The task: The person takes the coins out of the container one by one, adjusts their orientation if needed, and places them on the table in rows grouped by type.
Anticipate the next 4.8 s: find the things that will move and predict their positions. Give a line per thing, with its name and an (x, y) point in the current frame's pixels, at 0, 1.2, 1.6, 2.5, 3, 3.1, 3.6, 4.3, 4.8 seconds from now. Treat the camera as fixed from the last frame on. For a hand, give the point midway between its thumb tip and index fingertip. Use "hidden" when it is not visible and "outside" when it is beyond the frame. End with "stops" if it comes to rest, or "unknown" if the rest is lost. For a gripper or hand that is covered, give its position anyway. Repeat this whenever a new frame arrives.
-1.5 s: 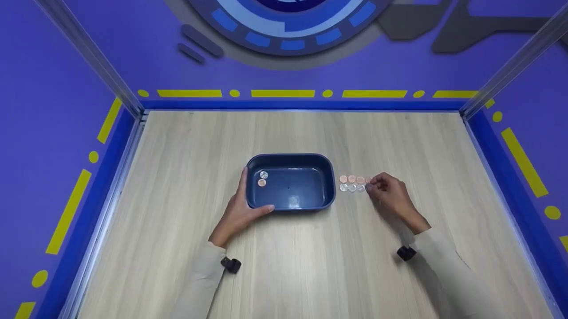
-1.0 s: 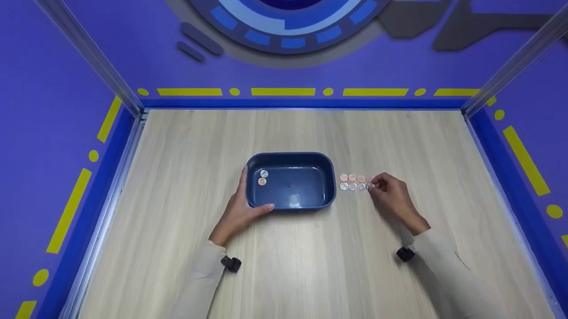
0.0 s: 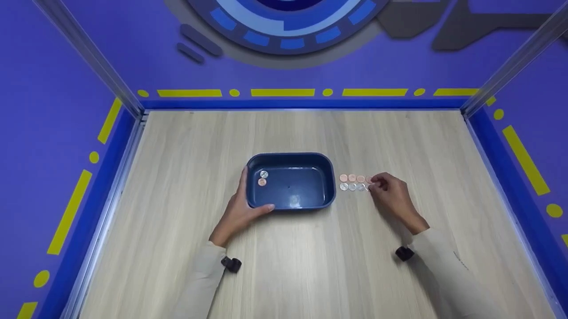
right hand: (374, 187) (342, 177) (328, 173) (300, 173) (290, 175) (287, 176) (276, 180) (268, 183) (272, 183)

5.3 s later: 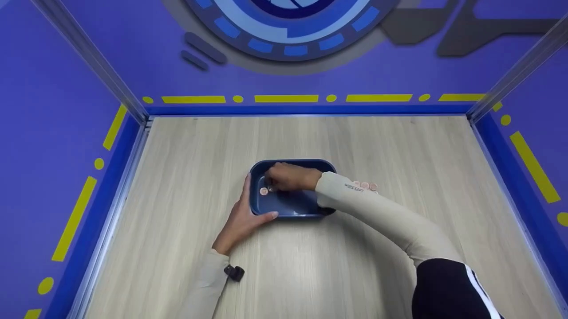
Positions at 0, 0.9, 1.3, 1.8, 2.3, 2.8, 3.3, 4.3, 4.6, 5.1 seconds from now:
silver coin: (269, 186) (285, 192) (298, 190) (316, 184) (331, 181) (340, 182) (360, 184) (383, 194) stops
right hand: (274, 192) (288, 196) (300, 193) (320, 187) (336, 184) (345, 184) (366, 187) (386, 196) stops

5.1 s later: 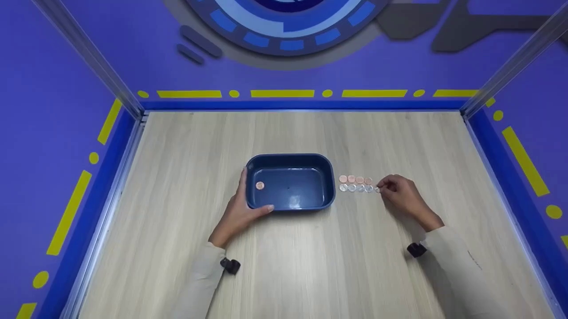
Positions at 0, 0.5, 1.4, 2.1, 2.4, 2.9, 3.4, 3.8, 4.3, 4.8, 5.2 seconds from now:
right hand: (382, 192) (380, 189) (348, 184) (331, 182) (322, 182) (305, 183) (289, 184) (279, 184) (270, 185) (262, 187) (260, 186)

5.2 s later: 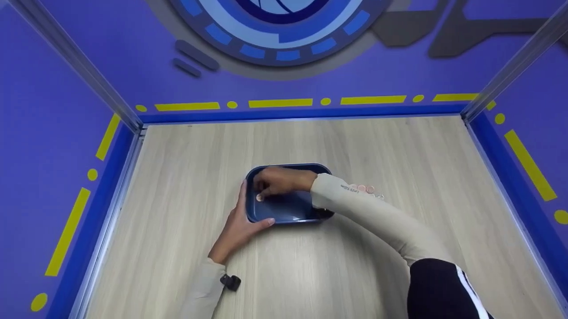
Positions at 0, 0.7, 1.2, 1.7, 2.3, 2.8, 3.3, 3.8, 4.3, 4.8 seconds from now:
copper coin: (259, 198) (259, 197) (260, 197) (262, 194) (284, 192) (305, 185) (321, 180) (331, 182) (344, 187) (364, 184)
right hand: (260, 198) (261, 201) (263, 201) (268, 200) (286, 196) (306, 189) (323, 183) (333, 185) (350, 183) (366, 185)

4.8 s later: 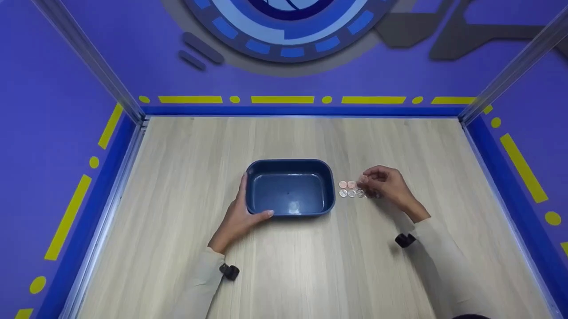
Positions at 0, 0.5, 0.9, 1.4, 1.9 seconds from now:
copper coin: (362, 181) (375, 183) stops
right hand: (365, 182) (377, 186) stops

